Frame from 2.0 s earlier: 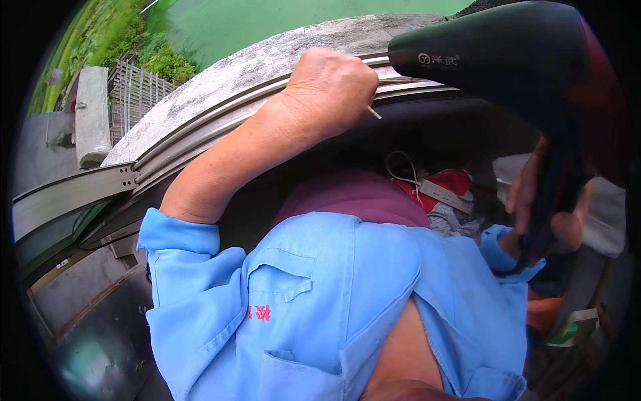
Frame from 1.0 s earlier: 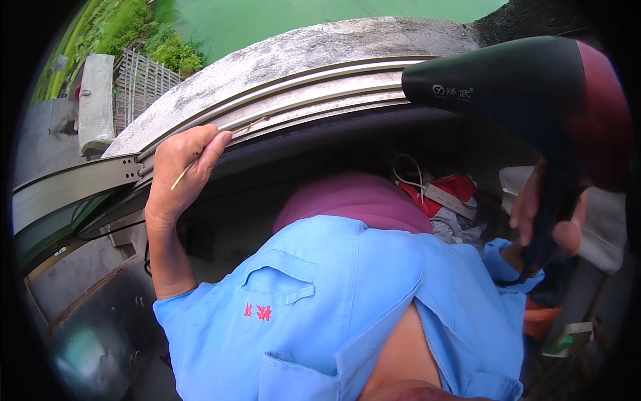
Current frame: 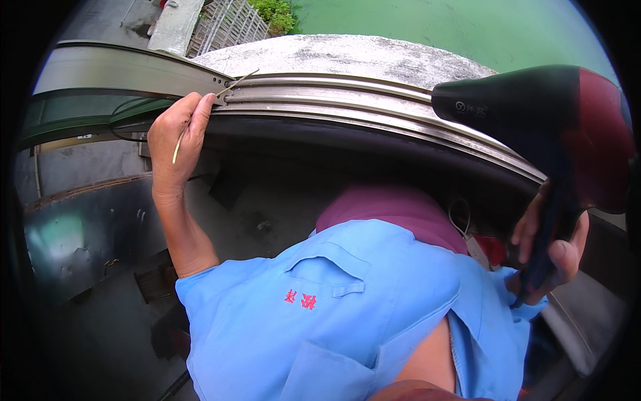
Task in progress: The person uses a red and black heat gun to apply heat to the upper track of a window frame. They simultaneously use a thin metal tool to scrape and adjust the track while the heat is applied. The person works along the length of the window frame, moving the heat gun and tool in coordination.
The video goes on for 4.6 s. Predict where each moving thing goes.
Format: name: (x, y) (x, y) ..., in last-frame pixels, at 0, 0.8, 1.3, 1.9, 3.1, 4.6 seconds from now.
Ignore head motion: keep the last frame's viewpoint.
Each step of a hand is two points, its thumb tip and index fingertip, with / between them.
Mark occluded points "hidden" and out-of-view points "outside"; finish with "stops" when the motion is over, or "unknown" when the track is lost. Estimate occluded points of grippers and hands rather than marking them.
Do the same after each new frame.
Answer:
red and black hair dryer: (561, 135) (450, 87) (403, 44) (462, 47) (447, 46) (428, 73)
thin twig-like stick: (201, 106) (204, 119) (327, 162) (194, 121) (208, 99) (263, 120)
left hand: (213, 94)/(196, 116) (209, 113)/(200, 140) (313, 161)/(331, 185) (198, 116)/(181, 125) (224, 93)/(212, 112) (262, 123)/(256, 131)
right hand: (556, 246)/(539, 181) (459, 194)/(431, 129) (429, 134)/(399, 92) (483, 141)/(443, 91) (483, 143)/(433, 92) (467, 190)/(418, 128)

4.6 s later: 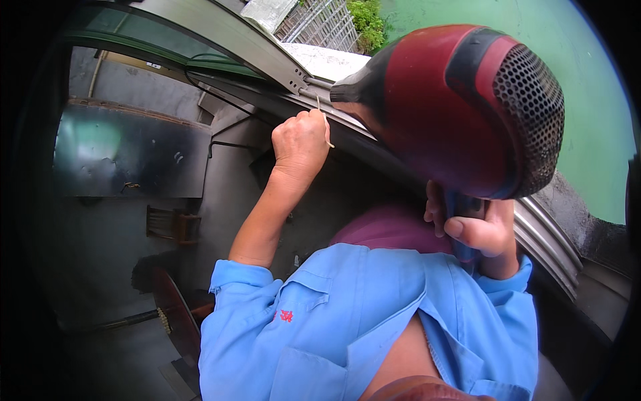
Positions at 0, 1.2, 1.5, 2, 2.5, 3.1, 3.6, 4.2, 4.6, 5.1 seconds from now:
red and black hair dryer: (456, 125) (480, 94) (467, 87) (483, 98) stops
thin twig-like stick: (322, 120) (274, 86) (272, 73) (286, 91) (286, 95) (286, 93) (274, 94) (295, 102) (278, 79) (285, 94)
left hand: (322, 123)/(314, 127) (293, 84)/(288, 101) (286, 74)/(280, 87) (294, 84)/(288, 96) (296, 91)/(289, 107) (297, 84)/(290, 99) (294, 86)/(302, 93) (286, 105)/(298, 96) (287, 81)/(290, 81) (291, 92)/(287, 93)
right hand: (456, 227)/(437, 167) (474, 184)/(453, 128) (464, 182)/(444, 131) (475, 185)/(454, 131) (476, 185)/(455, 131) (472, 182)/(453, 132) (473, 183)/(453, 134) (478, 183)/(456, 133) (477, 183)/(454, 132) (473, 181)/(455, 134)

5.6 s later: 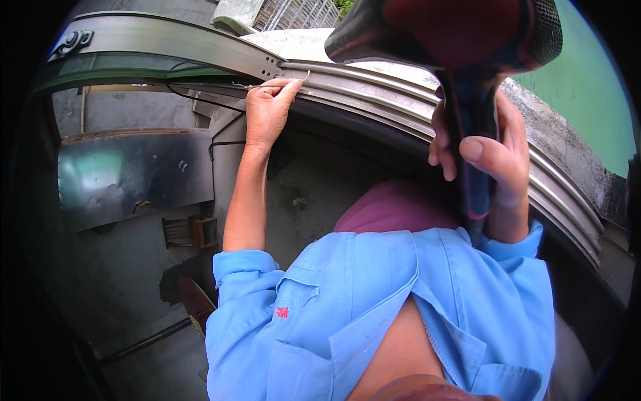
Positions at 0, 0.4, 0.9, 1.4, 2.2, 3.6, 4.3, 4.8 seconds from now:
red and black hair dryer: (459, 45) (485, 49) (479, 45) (479, 48) (492, 90) (437, 61) (442, 62) (455, 68)
thin twig-like stick: (274, 86) (263, 85) (300, 91) (277, 85) (334, 87) (255, 92) (264, 88) (250, 87)
left hand: (298, 82)/(298, 86) (268, 82)/(266, 84) (316, 87)/(313, 86) (297, 83)/(293, 83) (355, 92)/(347, 93) (267, 87)/(265, 89) (273, 85)/(271, 87) (263, 78)/(262, 77)
right hand: (470, 143)/(440, 90) (496, 158)/(463, 95) (496, 157)/(464, 96) (487, 160)/(461, 102) (492, 208)/(480, 134) (443, 160)/(428, 104) (452, 168)/(437, 109) (459, 175)/(443, 115)

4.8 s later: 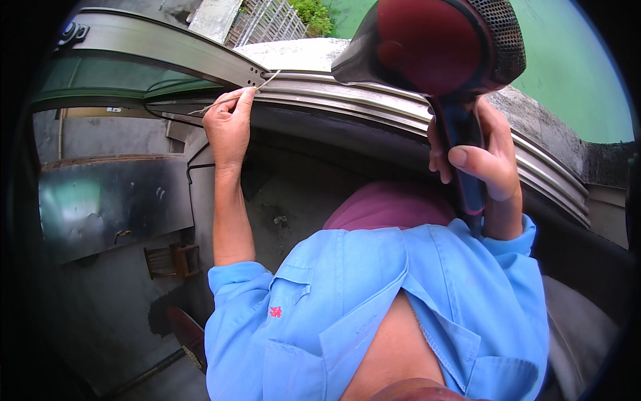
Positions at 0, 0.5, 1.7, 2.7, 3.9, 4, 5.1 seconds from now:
red and black hair dryer: (441, 62) (405, 51) (408, 44) (412, 28) (416, 42) stops
thin twig-like stick: (236, 98) (252, 92) (263, 77) (262, 91) (245, 119) (245, 120) (252, 99)
left hand: (249, 88)/(247, 88) (256, 88)/(253, 92) (271, 88)/(259, 94) (265, 92)/(261, 94) (250, 114)/(248, 112) (250, 115)/(247, 112) (257, 94)/(253, 91)
right hand: (456, 153)/(432, 105) (425, 133)/(407, 97) (426, 120)/(406, 89) (439, 118)/(406, 78) (446, 123)/(403, 88) (446, 123)/(404, 87) (444, 126)/(409, 89)

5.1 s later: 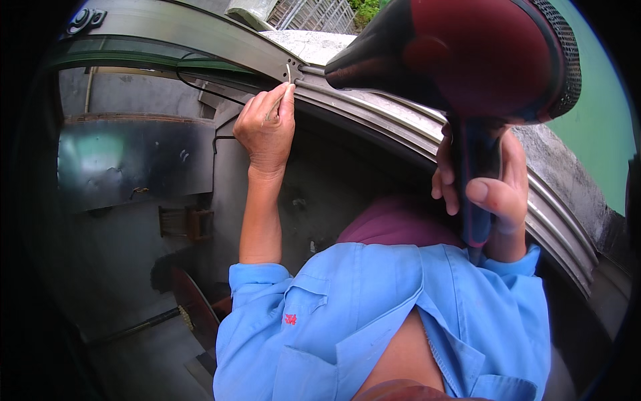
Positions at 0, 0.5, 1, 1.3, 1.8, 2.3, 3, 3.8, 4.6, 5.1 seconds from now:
red and black hair dryer: (466, 80) (471, 79) (475, 85) (468, 83) (471, 82) (473, 87) (489, 91) (484, 89) (482, 92) (458, 68)
thin twig-like stick: (283, 93) (296, 70) (247, 91) (250, 94) (274, 74) (275, 68) (261, 77) (262, 68) (264, 53) (266, 67)
left hand: (290, 89)/(286, 85) (305, 63)/(298, 66) (273, 80)/(267, 80) (276, 80)/(269, 82) (290, 69)/(283, 71) (294, 65)/(283, 69) (290, 70)/(286, 75) (292, 68)/(290, 69) (291, 57)/(287, 64) (291, 59)/(289, 58)
right hand: (475, 186)/(449, 126) (478, 184)/(454, 127) (476, 188)/(453, 128) (473, 186)/(448, 128) (478, 184)/(444, 122) (484, 183)/(444, 121) (494, 186)/(454, 122) (488, 188)/(450, 123) (492, 182)/(452, 123) (475, 117)/(429, 80)

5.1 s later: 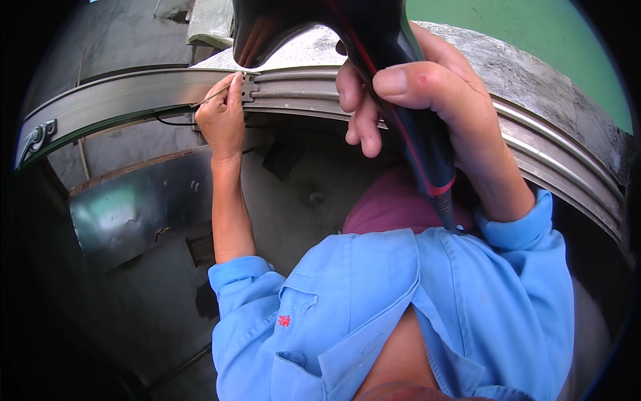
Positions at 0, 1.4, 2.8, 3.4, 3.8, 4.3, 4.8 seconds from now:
red and black hair dryer: (356, 25) (298, 44) (318, 39) (402, 32) (467, 59) (527, 63) (514, 17)
thin twig-like stick: (216, 94) (212, 86) (210, 86) (204, 82) (215, 127) (222, 118) hidden
left hand: (236, 78)/(235, 77) (236, 78)/(236, 85) (235, 78)/(236, 82) (233, 75)/(238, 80) (230, 113)/(236, 109) (243, 113)/(247, 119) (248, 110)/(244, 108)
right hand: (389, 76)/(339, 53) (295, 72)/(291, 60) (322, 86)/(314, 77) (424, 48)/(378, 52) (507, 142)/(441, 75) (555, 158)/(496, 78) (557, 135)/(516, 63)

